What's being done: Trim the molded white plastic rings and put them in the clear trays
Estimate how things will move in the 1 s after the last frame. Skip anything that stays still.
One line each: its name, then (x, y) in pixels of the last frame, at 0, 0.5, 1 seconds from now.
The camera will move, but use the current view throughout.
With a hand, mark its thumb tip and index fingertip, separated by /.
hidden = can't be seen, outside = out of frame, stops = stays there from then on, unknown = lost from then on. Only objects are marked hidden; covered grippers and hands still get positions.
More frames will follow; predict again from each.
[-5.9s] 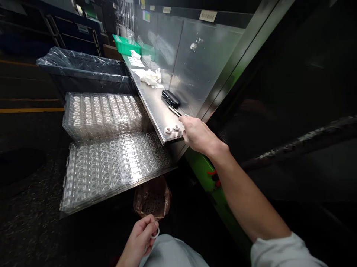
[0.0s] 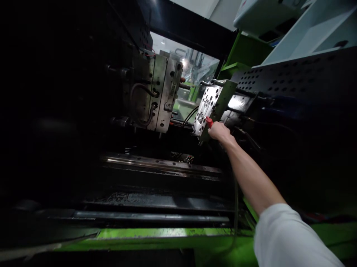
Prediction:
red air blow gun: (209, 122) (222, 159) (26, 244)
right hand: (210, 131)/(212, 129) (206, 157)/(209, 162) outside/(19, 248)

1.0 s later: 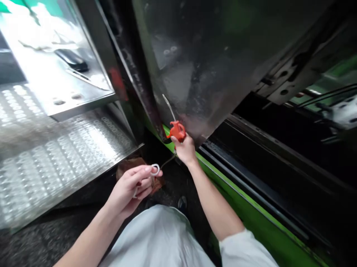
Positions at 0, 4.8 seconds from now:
left hand: (154, 169)/(159, 175) (310, 136)/(286, 152)
right hand: (173, 138)/(174, 132) outside

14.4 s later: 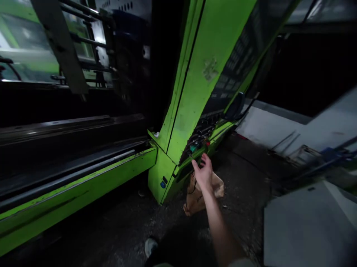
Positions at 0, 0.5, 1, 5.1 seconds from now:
right hand: (193, 161)/(202, 155) (181, 152)/(198, 147) (181, 151)/(198, 148) unknown

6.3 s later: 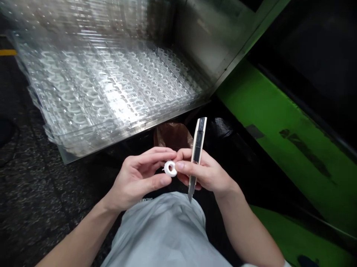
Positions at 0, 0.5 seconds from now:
utility knife: (197, 154) (186, 151)
white plastic ring: (170, 168) (157, 165)
left hand: (173, 179)/(176, 156) (159, 175)/(159, 156)
right hand: (173, 165)/(176, 171) (166, 156)/(167, 165)

